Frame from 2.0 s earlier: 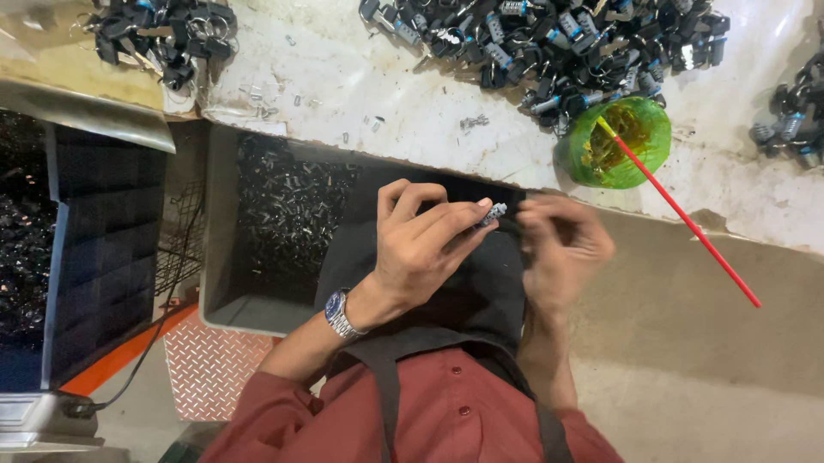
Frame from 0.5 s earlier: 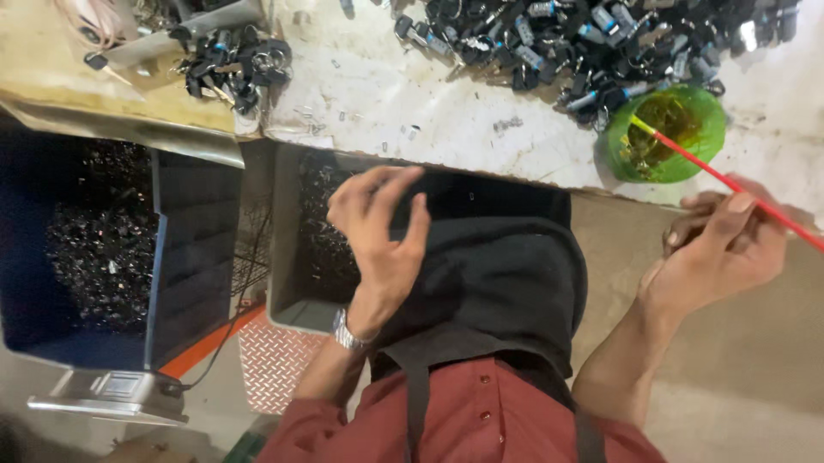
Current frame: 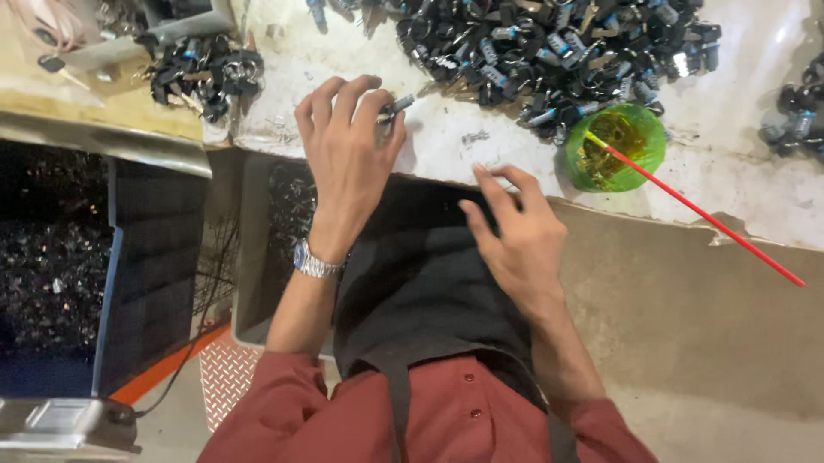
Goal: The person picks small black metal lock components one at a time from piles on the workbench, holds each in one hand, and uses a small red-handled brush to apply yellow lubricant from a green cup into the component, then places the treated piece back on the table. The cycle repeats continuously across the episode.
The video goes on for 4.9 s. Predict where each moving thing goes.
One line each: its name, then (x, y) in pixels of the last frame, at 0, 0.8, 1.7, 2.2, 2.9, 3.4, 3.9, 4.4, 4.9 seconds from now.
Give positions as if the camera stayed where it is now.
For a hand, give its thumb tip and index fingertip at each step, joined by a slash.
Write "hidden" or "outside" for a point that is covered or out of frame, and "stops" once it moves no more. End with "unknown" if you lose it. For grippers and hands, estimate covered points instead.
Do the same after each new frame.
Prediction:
red-handled brush: (695, 208) (695, 208) (726, 235) (625, 232) (715, 210) stops
lock cylinder with black keys: (394, 108) (463, 222) (494, 217) (492, 198) (202, 164) hidden hidden hidden hidden
left hand: (396, 116)/(386, 101) (478, 232)/(469, 203) (487, 232)/(482, 203) (497, 210)/(490, 181) (213, 143)/(189, 113) (105, 9)/outside (36, 23)/outside (177, 78)/(146, 46) (337, 35)/outside
right hand: (469, 205)/(485, 171) (495, 208)/(500, 200) (759, 249)/(729, 235) (671, 241)/(644, 240) (629, 209)/(634, 193) (539, 210)/(537, 196) (498, 171)/(495, 157) (482, 188)/(474, 174) (471, 175)/(486, 139)

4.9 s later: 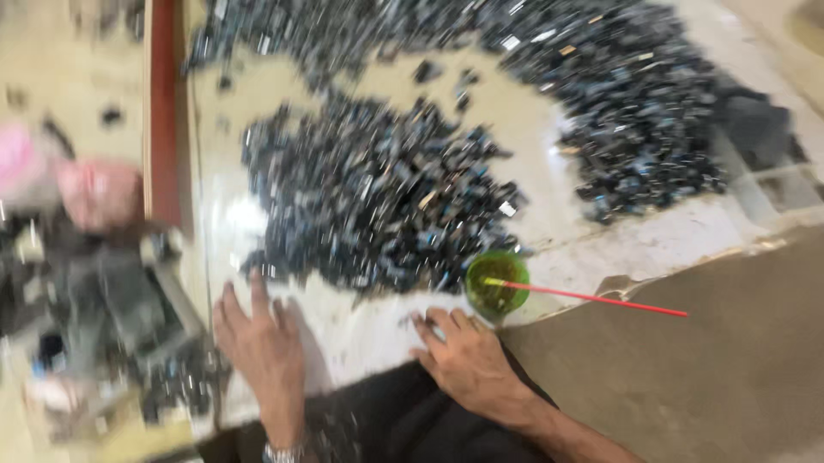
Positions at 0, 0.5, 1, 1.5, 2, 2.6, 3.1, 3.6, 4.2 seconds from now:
lock cylinder with black keys: (261, 268) (289, 303) (289, 305) (298, 342) (357, 344) (404, 374) (409, 357) (422, 370) (430, 372)
left hand: (278, 304)/(254, 274) (286, 321)/(281, 296) (287, 316)/(277, 309) (296, 353)/(285, 334) (358, 354)/(343, 332) (397, 362)/(407, 344) (412, 368)/(404, 343) (415, 381)/(427, 374) (418, 380)/(437, 385)
right hand: (420, 353)/(416, 321) (431, 335)/(416, 322) (428, 331)/(424, 321) (427, 337)/(429, 331) (427, 338)/(429, 332) (428, 341)/(424, 328) (434, 340)/(439, 333) (439, 373)/(436, 366) (443, 371)/(444, 365)

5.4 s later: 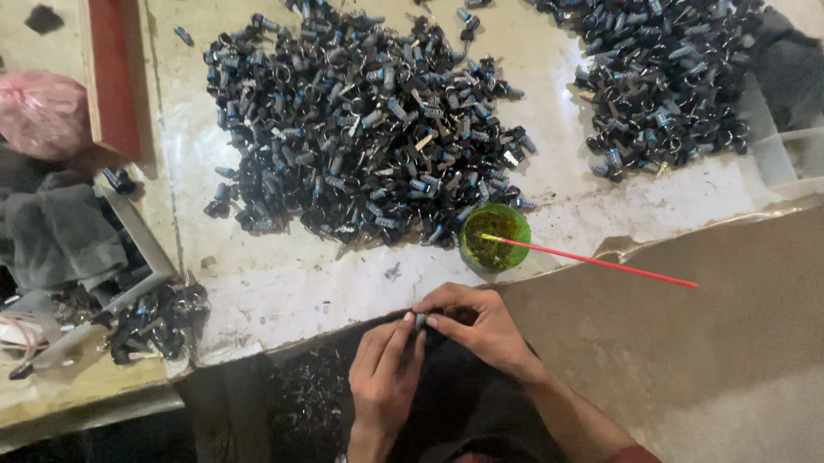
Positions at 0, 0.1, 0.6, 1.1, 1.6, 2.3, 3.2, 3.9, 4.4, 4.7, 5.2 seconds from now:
red-handled brush: (590, 260) (590, 260) (590, 260) (590, 260) (590, 260) (594, 272) (566, 249) (571, 258) stops
lock cylinder with black keys: (420, 322) (418, 321) (419, 335) (421, 338) (449, 334) (435, 316) hidden hidden hidden hidden hidden
lock cylinder with black keys: hidden hidden hidden hidden hidden hidden hidden (334, 280) (394, 313) (428, 325) (441, 326)
left hand: (421, 332)/(409, 313) (416, 329)/(406, 314) (422, 348)/(408, 329) (424, 350)/(407, 329) (435, 348)/(431, 317) (440, 330)/(422, 311) (347, 366)/(318, 346) (327, 310)/(318, 274) (400, 320)/(387, 306) (433, 332)/(415, 322) (434, 341)/(424, 327)
right hand: (432, 321)/(423, 310) (431, 321)/(421, 310) (433, 328)/(434, 320) (437, 332)/(442, 325) (462, 337)/(460, 321) (612, 274)/(591, 271) (576, 249)/(568, 243) (419, 309)/(433, 253) (459, 319)/(455, 310) (452, 322)/(450, 313) (456, 327)/(459, 320)

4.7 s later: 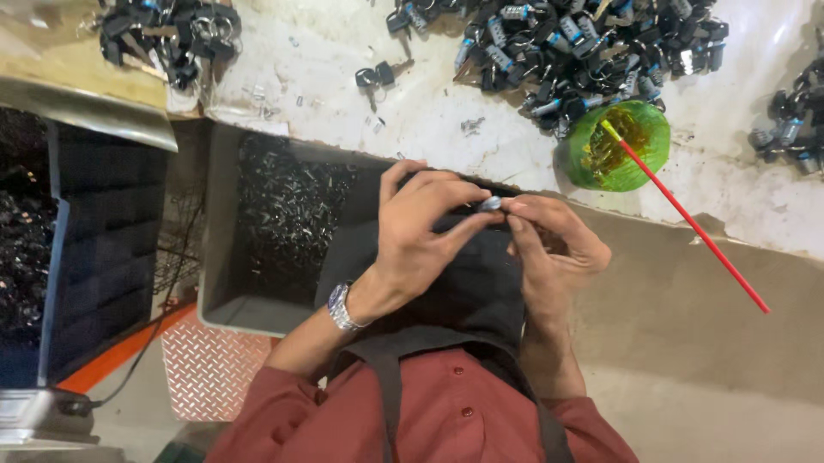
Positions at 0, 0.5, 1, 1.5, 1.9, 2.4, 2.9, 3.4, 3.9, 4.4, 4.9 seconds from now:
red-handled brush: (685, 216) (685, 216) (685, 216) (685, 216) (714, 249) (621, 247) (682, 210) (689, 215) stops
lock cylinder with black keys: (488, 205) (500, 213) (507, 220) (510, 231) (516, 210) (507, 205) hidden hidden hidden hidden hidden
black-headed keys on a ring: (375, 78) (375, 78) (375, 78) (375, 78) (375, 78) (375, 78) (375, 78) (387, 102) (340, 129) hidden hidden
lock cylinder with black keys: hidden hidden hidden hidden hidden hidden hidden hidden hidden outside (429, 142)
left hand: (489, 215)/(481, 194) (486, 224)/(488, 205) (486, 231)/(494, 216) (497, 237)/(500, 223) (501, 226)/(510, 200) (504, 220)/(500, 198) (400, 196)/(393, 170) (381, 119)/(371, 108) (343, 117)/(337, 112) outside (435, 145)/(439, 108)
right hand: (511, 214)/(518, 205) (509, 221)/(520, 216) (510, 231)/(523, 224) (514, 231)/(529, 229) (743, 274)/(716, 248) (664, 270)/(642, 255) (675, 214)/(659, 202) (457, 179)/(483, 133) (465, 188)/(475, 147) (472, 213)/(473, 204) (501, 211)/(503, 203)

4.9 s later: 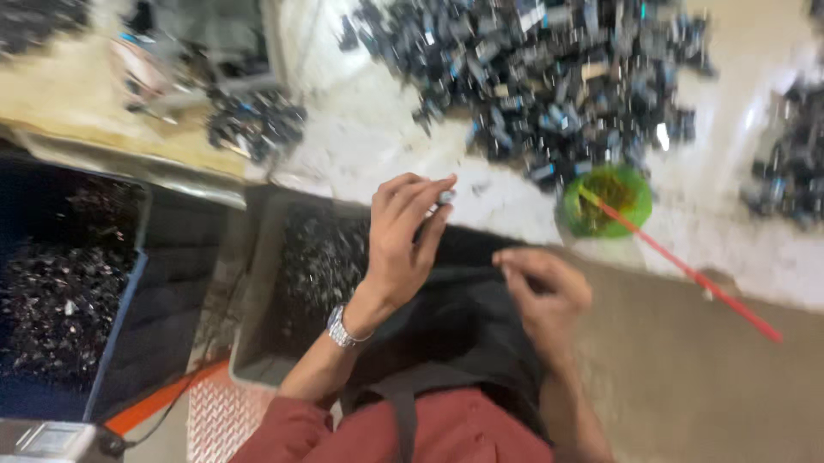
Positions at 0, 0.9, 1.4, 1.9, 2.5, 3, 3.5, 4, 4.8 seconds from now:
red-handled brush: (680, 264) (680, 264) (655, 285) (678, 292) (686, 265) (686, 265) (686, 265) (686, 265) (681, 273)
lock cylinder with black keys: (442, 201) (498, 255) (511, 245) (510, 248) hidden hidden hidden hidden hidden
lock cylinder with black keys: hidden hidden hidden hidden hidden (442, 172) (465, 219) (498, 247) (506, 250)
left hand: (447, 204)/(448, 175) (500, 268)/(493, 242) (509, 257)/(506, 230) (505, 261)/(501, 237) (507, 156)/(518, 127) (449, 182)/(434, 164) (465, 231)/(466, 201) (494, 260)/(489, 234) (503, 265)/(501, 237)
right hand: (508, 261)/(508, 254) (631, 258)/(645, 257) (708, 310)/(672, 293) (730, 321)/(699, 299) (578, 271)/(571, 267) (478, 222)/(493, 186) (512, 222)/(513, 213) (515, 245)/(524, 242) (695, 279)/(687, 265)

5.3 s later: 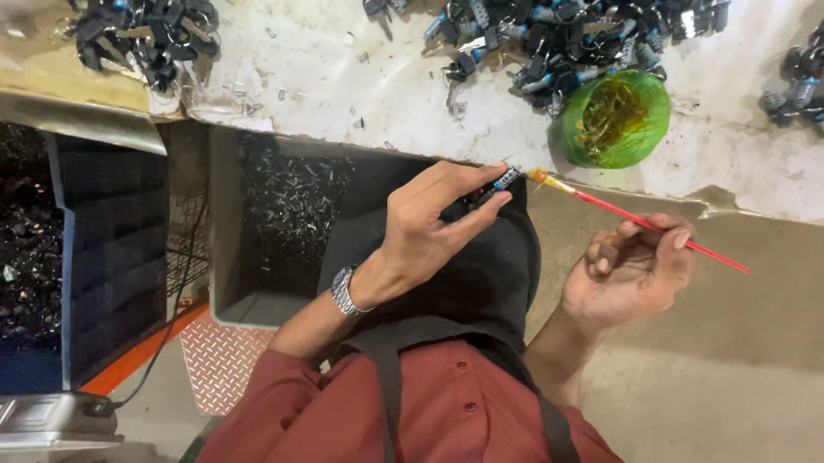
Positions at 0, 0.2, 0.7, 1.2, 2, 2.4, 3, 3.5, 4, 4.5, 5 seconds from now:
red-handled brush: (640, 223) (631, 221) (694, 193) (694, 193) (694, 193) (694, 193) (675, 216) (656, 222) (685, 185) (683, 194) (683, 194)
lock cylinder with black keys: (465, 62) (465, 62) (465, 62) (421, 60) (484, 186) (491, 197) (496, 175) (500, 176) hidden hidden hidden
lock cylinder with black keys: (382, 5) (382, 5) (382, 5) (382, 5) (382, 5) (382, 5) (382, 5) (382, 5) (382, 5) (369, 59) (357, 48)
left hand: (500, 199)/(497, 166) (501, 196)/(496, 164) (426, 163)/(431, 142) (419, 82)/(418, 42) (485, 194)/(478, 175) (485, 208)/(480, 188) (492, 191)/(491, 162) (495, 193)/(495, 164) (409, 142)/(404, 132) (371, 96)/(379, 58) (357, 60)/(349, 31)
right hand: (693, 239)/(660, 227) (681, 237)/(649, 227) (659, 194)/(653, 189) (457, 168)/(484, 111) (500, 185)/(510, 176) (521, 196)/(532, 196) (709, 233)/(687, 217) (685, 240)/(663, 226) (675, 184)/(656, 177) (455, 162)/(467, 120) (465, 175)/(478, 130)

